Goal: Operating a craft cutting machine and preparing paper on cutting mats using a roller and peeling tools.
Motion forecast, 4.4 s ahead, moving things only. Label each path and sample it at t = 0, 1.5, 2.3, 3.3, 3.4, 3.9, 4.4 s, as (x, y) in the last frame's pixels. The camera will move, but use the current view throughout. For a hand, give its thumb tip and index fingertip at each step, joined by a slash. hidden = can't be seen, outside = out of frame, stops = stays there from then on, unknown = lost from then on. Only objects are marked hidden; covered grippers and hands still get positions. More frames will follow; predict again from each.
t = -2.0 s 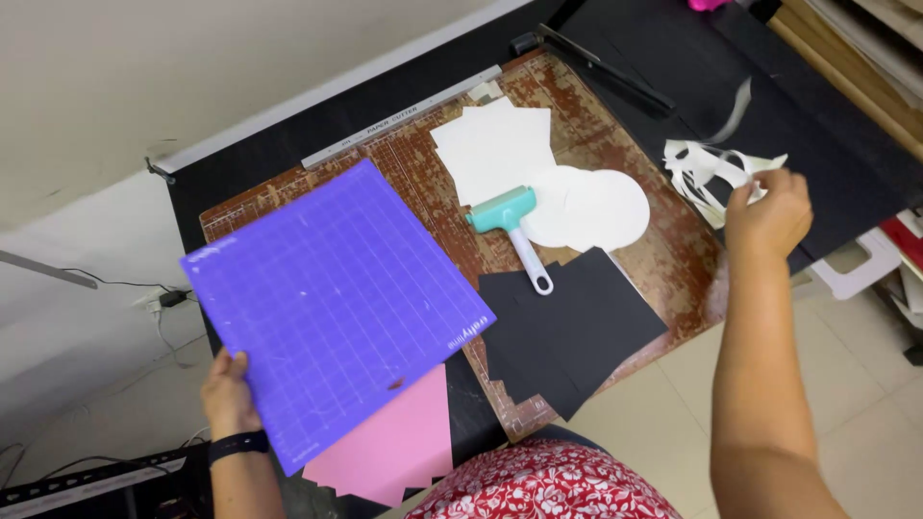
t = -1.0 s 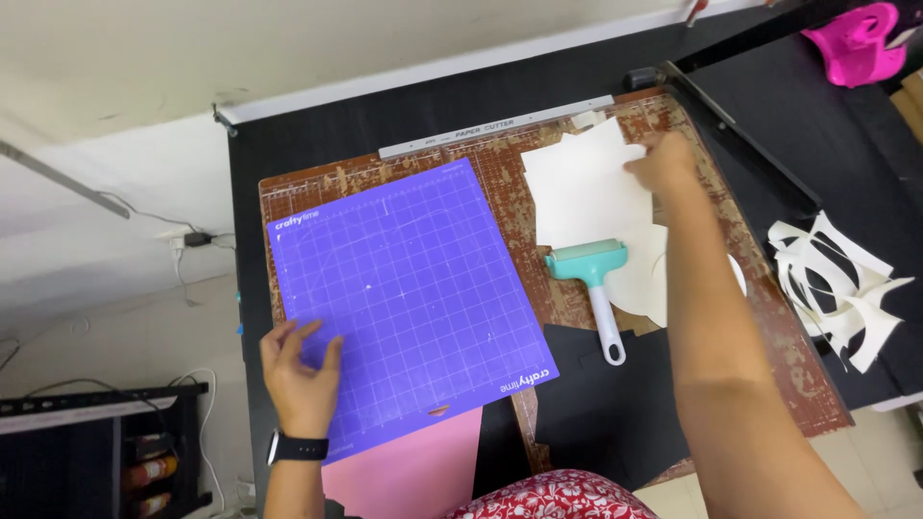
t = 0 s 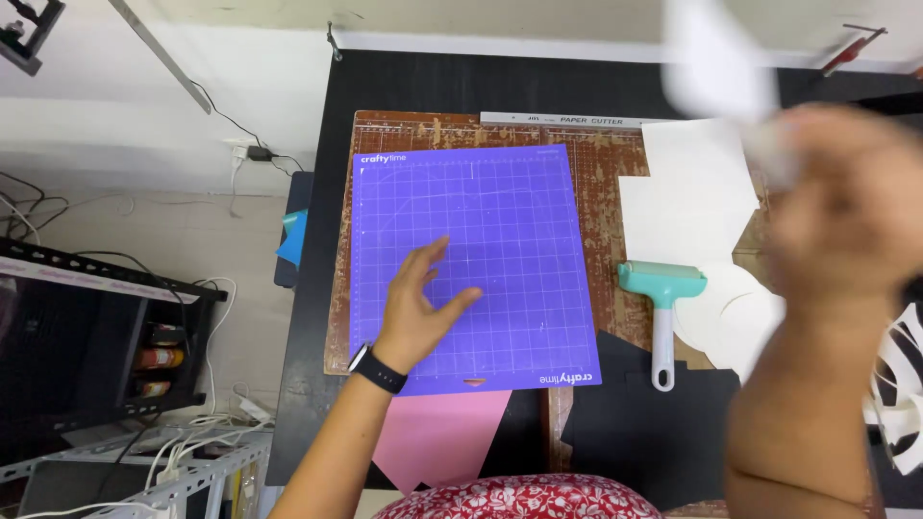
purple cutting mat: (473, 264) (473, 264) (473, 264) (494, 290) stops
white square paper sheet: (718, 65) (429, 215) (426, 213) (426, 249) (427, 251) (422, 254) (417, 276)
teal roller with white handle: (662, 298) (662, 298) (662, 298) (491, 290) (487, 281) (468, 260) (368, 242)
left hand: (474, 294)/(447, 242) (381, 222)/(370, 211) (381, 224)/(367, 212) (461, 428)/(432, 384) stops
right hand: (826, 158)/(795, 140) (474, 167)/(477, 152) (471, 163)/(481, 147) (513, 310)/(490, 276) (503, 301)/(486, 269) (493, 289)/(469, 250) (399, 250)/(401, 256)

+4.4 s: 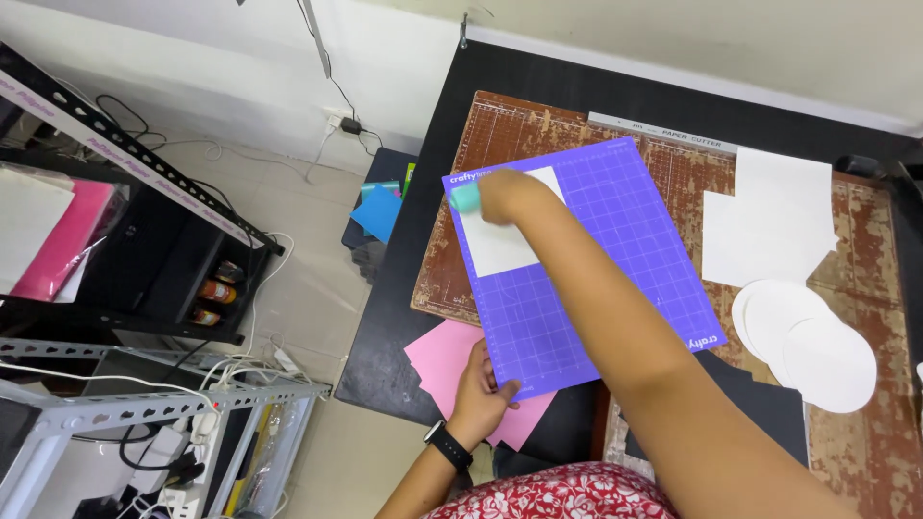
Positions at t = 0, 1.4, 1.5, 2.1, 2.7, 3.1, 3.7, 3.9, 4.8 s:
purple cutting mat: (577, 262) outside outside outside outside outside outside outside outside
white square paper sheet: (505, 238) outside outside outside outside outside outside outside outside
left hand: (517, 381)/(502, 338) outside outside outside outside outside outside outside outside

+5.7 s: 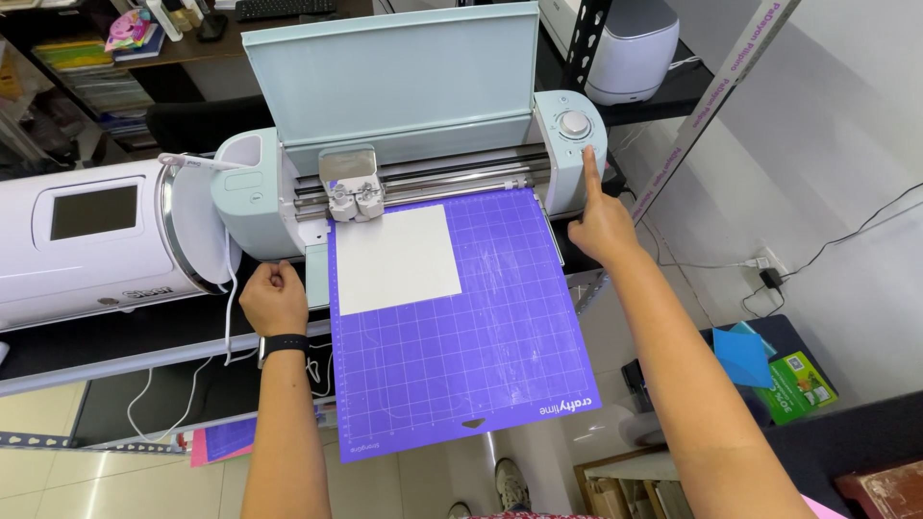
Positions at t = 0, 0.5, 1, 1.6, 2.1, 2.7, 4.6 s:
left hand: (280, 264)/(285, 277) (279, 265)/(285, 278) (279, 265)/(285, 278) (279, 264)/(285, 276) (278, 265)/(285, 278) (280, 266)/(285, 279) (544, 481)/(544, 474)
right hand: (578, 226)/(590, 149) (578, 227)/(590, 150) (578, 227)/(589, 150) (576, 228)/(593, 152) (576, 229)/(592, 153) (594, 213)/(586, 150) outside

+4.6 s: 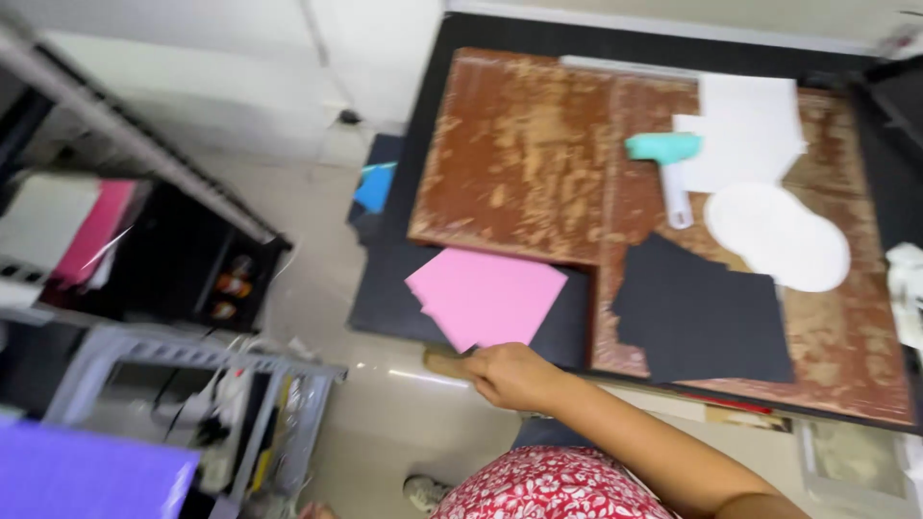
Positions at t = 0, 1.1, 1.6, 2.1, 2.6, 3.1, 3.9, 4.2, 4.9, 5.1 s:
stack of black square cards: (702, 317) (702, 317) (724, 365) (721, 353) (806, 348) (803, 351) (651, 317) (657, 298) (651, 297) (657, 319)
single black square card: hidden (669, 295) (669, 295) (669, 295) (648, 305) (626, 310) hidden hidden hidden hidden
left hand: (324, 481)/(317, 480) (669, 332)/(663, 270) (656, 323)/(644, 265) (653, 320)/(638, 262) (613, 323)/(615, 252) (578, 258)/(576, 258) (610, 319)/(595, 271) (611, 312)/(614, 288) (627, 312)/(619, 283) (627, 322)/(607, 269)
right hand: (478, 381)/(463, 372) (755, 398)/(806, 389) (773, 425)/(788, 418) (757, 404)/(767, 396) (821, 413)/(835, 414) (821, 412)/(832, 407) (677, 373)/(711, 352) (678, 337)/(747, 306) (792, 296)/(779, 247) (783, 242)/(814, 188)

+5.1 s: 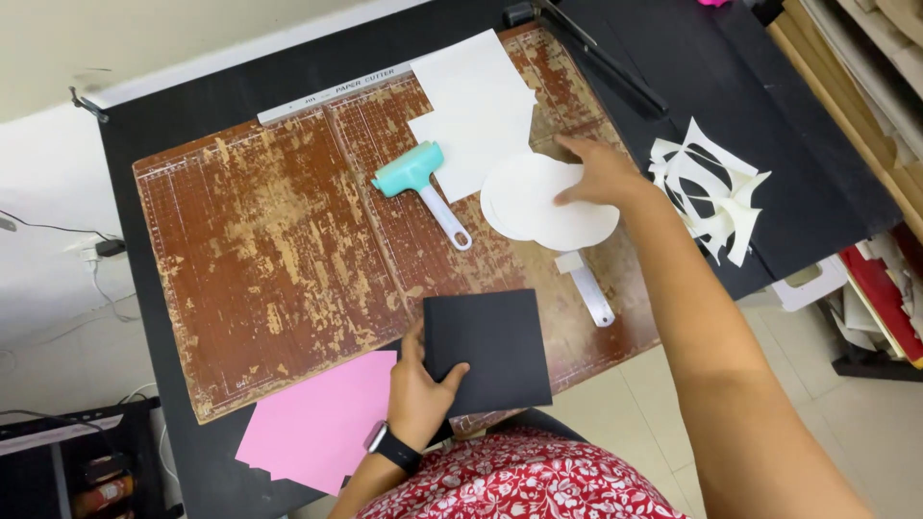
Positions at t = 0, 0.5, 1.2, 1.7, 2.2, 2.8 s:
stack of white paper circles: (549, 200) (566, 199) (592, 224) (642, 353) outside outside
left hand: (464, 366)/(422, 321) (472, 336)/(446, 294) (538, 251)/(524, 193) (612, 341)/(601, 319) outside outside
right hand: (557, 204)/(558, 135) (565, 189)/(567, 165) (615, 230)/(621, 220) (642, 354)/(655, 358) outside outside

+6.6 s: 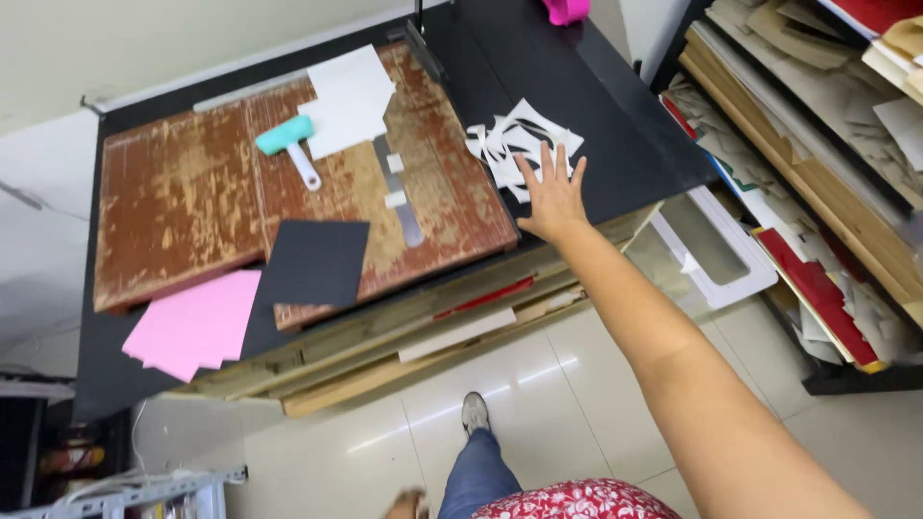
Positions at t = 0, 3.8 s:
bunch of white paper scraps: (522, 147) (687, 245)
right hand: (518, 223)/(517, 156) (695, 274)/(705, 272)

